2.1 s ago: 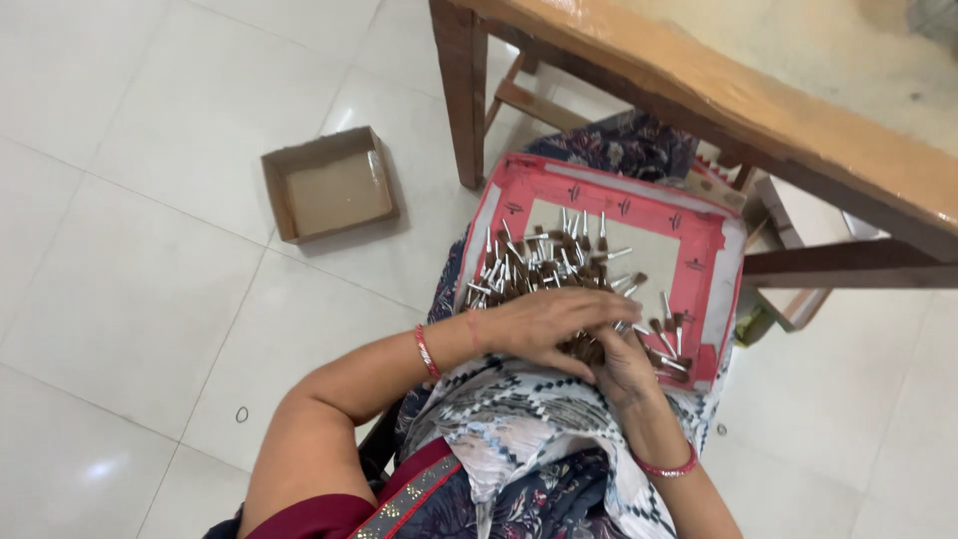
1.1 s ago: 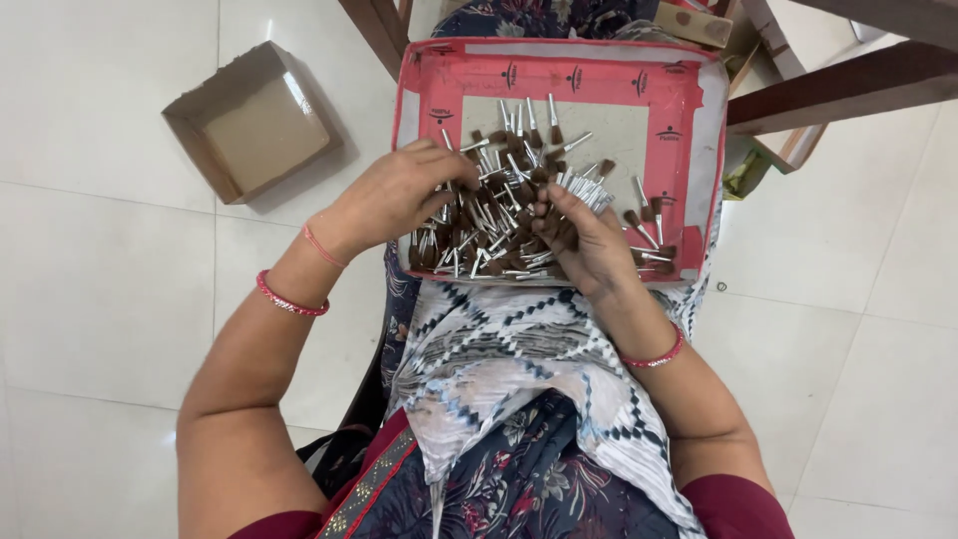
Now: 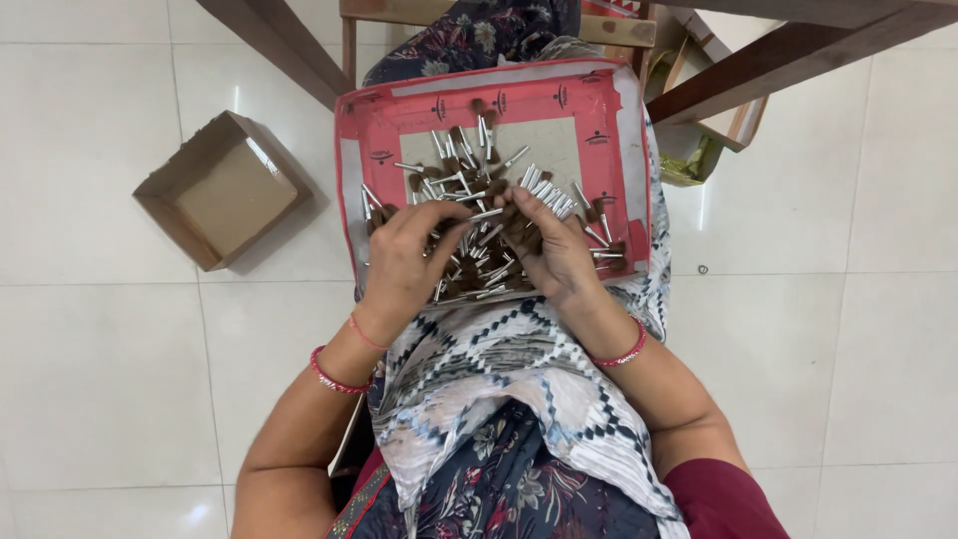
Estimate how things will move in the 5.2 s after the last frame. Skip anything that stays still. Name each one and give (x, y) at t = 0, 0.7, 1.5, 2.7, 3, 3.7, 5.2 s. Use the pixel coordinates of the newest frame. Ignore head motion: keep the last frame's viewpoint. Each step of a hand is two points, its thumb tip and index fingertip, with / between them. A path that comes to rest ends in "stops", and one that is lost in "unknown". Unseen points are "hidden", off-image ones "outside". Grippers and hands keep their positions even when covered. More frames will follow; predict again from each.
bundle of small brush heads: (539, 204) (522, 212) (535, 198) (527, 208) (525, 219) (558, 209) (549, 209)
left hand: (465, 229)/(460, 216) (472, 209)/(473, 194) (502, 232)/(480, 195) (489, 238)/(480, 211) (478, 244)/(485, 224) (525, 204)/(528, 189) (528, 207)/(533, 168)
right hand: (525, 197)/(516, 193) (517, 206)/(496, 203) (520, 203)/(509, 196) (512, 207)/(505, 201) (518, 219)/(507, 215) (540, 214)/(536, 197) (525, 220)/(527, 201)

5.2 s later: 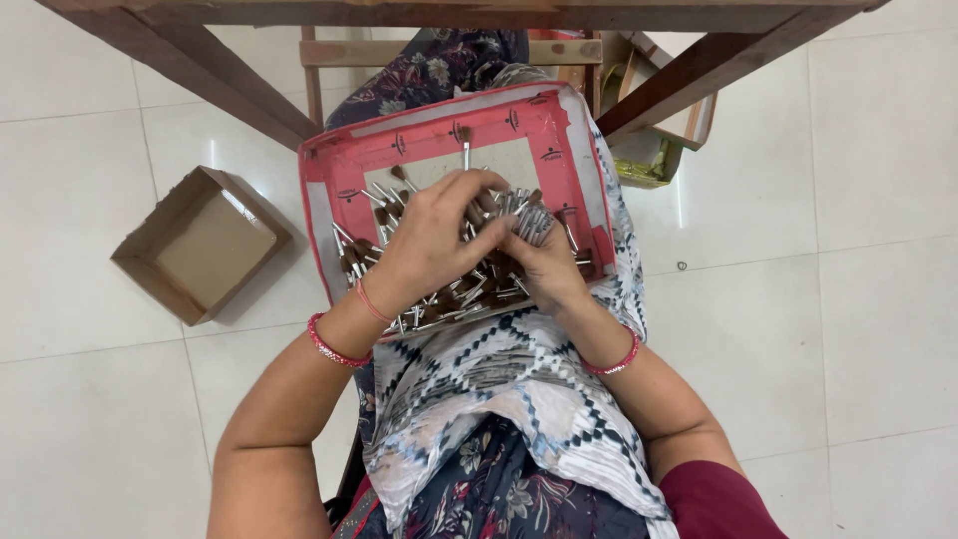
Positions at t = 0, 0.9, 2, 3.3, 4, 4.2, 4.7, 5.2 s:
bundle of small brush heads: (522, 219) (555, 194) (529, 232) (555, 220) (521, 228) (526, 230) (539, 233) (553, 217)
left hand: (497, 217)/(498, 180) (506, 241)/(499, 225) (525, 294)/(532, 185) (472, 195)/(458, 181) (489, 276)/(512, 257) (511, 278)/(503, 190) (446, 154)/(476, 134) (476, 182)/(477, 167)
right hand: (500, 231)/(501, 213) (540, 192)/(529, 185) (515, 236)/(510, 223) (534, 214)/(531, 204) (514, 230)/(501, 228) (511, 237)/(502, 228) (515, 240)/(512, 231) (532, 215)/(532, 206)

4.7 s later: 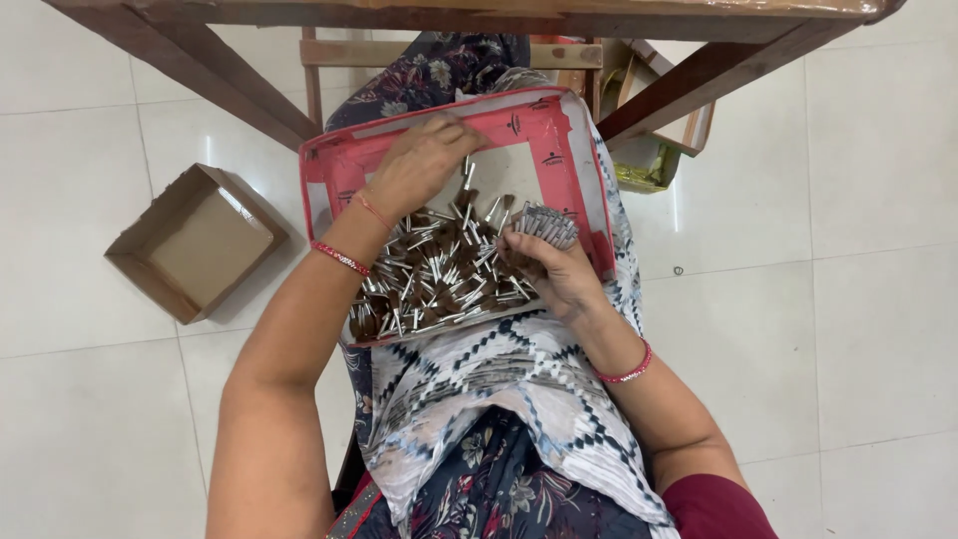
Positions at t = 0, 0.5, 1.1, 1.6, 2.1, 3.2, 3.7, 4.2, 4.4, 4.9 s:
bundle of small brush heads: (542, 232) (556, 215) (557, 216) (552, 213) (545, 227) (522, 226) (516, 273) (550, 216) (550, 209) (584, 217)
left hand: (449, 153)/(480, 132) (479, 180)/(481, 165) (482, 196)/(484, 172) (448, 240)/(472, 214) (460, 197)/(459, 186) (517, 280)/(529, 172) (516, 299)/(545, 246) (473, 189)/(475, 174) (504, 219)/(504, 196) (483, 200)/(483, 186)
right hand: (518, 239)/(515, 229) (535, 214)/(535, 205) (539, 215)/(540, 207) (528, 219)/(528, 205) (517, 235)/(515, 220) (501, 241)/(497, 215) (501, 267)/(497, 236) (528, 214)/(525, 203) (527, 208)/(526, 196) (564, 217)/(564, 211)

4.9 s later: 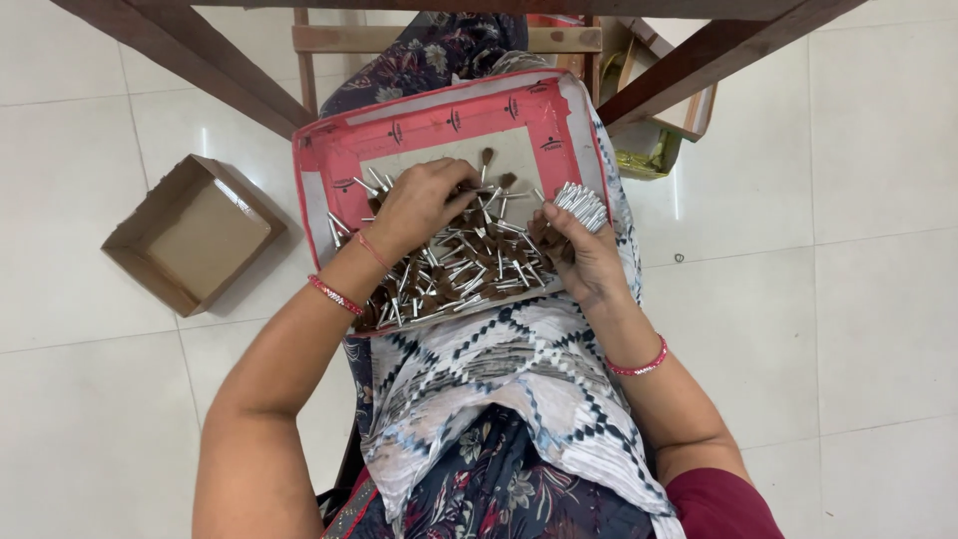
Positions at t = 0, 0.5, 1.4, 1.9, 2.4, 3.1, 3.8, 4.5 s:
bundle of small brush heads: (575, 211) (545, 203) (538, 245) (573, 213) (571, 204) (539, 223) (553, 229) (567, 212)
left hand: (472, 197)/(472, 183) (504, 244)/(485, 193) (518, 245)/(534, 199) (466, 197)/(474, 185) (505, 187)/(490, 180) (537, 279)/(545, 181) (504, 195)/(499, 156) (477, 208)/(489, 193)
right hand: (555, 212)/(555, 205) (528, 203)/(524, 194) (519, 266)/(513, 245) (549, 211)/(551, 202) (546, 203)/(546, 199) (523, 235)/(518, 216) (531, 242)/(530, 219) (545, 216)/(548, 203)

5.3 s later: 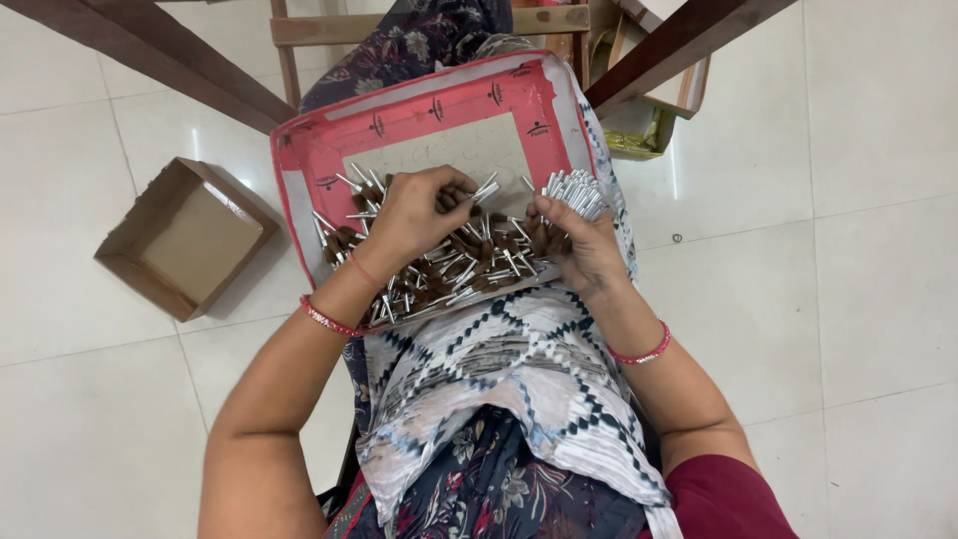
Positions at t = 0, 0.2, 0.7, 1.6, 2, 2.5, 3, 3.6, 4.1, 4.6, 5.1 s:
bundle of small brush heads: (569, 199) (537, 201) (519, 223) (532, 219) (491, 221) (527, 202) (511, 196) (498, 213) (496, 211) (498, 224) (514, 256)
left hand: (471, 211)/(472, 193) (500, 225)/(504, 191) (505, 270)/(525, 177) (369, 199)/(389, 177) (414, 226)/(419, 211) (400, 222)/(394, 200) (453, 236)/(456, 219) (454, 224)/(466, 191) (439, 204)/(443, 183) (492, 271)/(495, 185) (503, 285)/(516, 228)
right hand: (544, 203)/(547, 191) (510, 206)/(513, 191) (500, 239)/(499, 204) (509, 232)/(506, 215) (478, 225)/(469, 216) (506, 210)/(501, 208) (484, 204)/(482, 193) (476, 233)/(467, 202) (475, 231)/(471, 203) (476, 243)/(470, 216) (492, 260)/(486, 215)

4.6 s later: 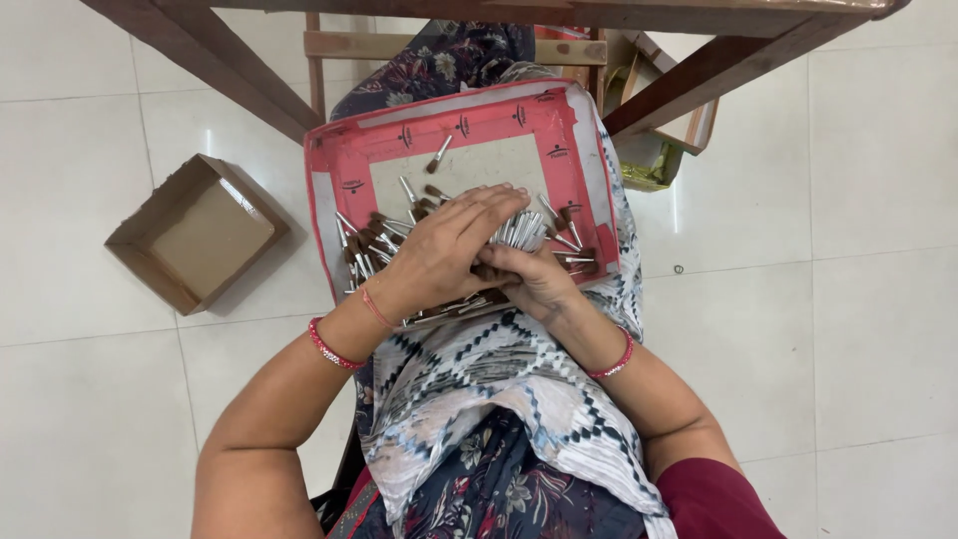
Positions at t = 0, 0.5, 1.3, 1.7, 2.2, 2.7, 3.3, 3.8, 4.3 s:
bundle of small brush heads: (515, 234) (526, 266) (535, 232) (509, 214) (532, 207) (518, 244) (543, 213) (536, 207) (530, 207)
left hand: (512, 279)/(525, 195) (519, 293)/(538, 238) (393, 234)/(394, 225) (475, 243)/(465, 212) (488, 258)/(467, 209) (513, 300)/(527, 192) (441, 171)/(443, 156) (438, 205)/(439, 192) (479, 224)/(488, 193)
right hand: (492, 250)/(487, 224) (506, 269)/(501, 225) (514, 247)/(511, 236) (481, 225)/(479, 208) (511, 217)/(507, 202) (493, 257)/(485, 232) (518, 220)/(520, 208) (514, 215)/(518, 204) (508, 219)/(509, 205)

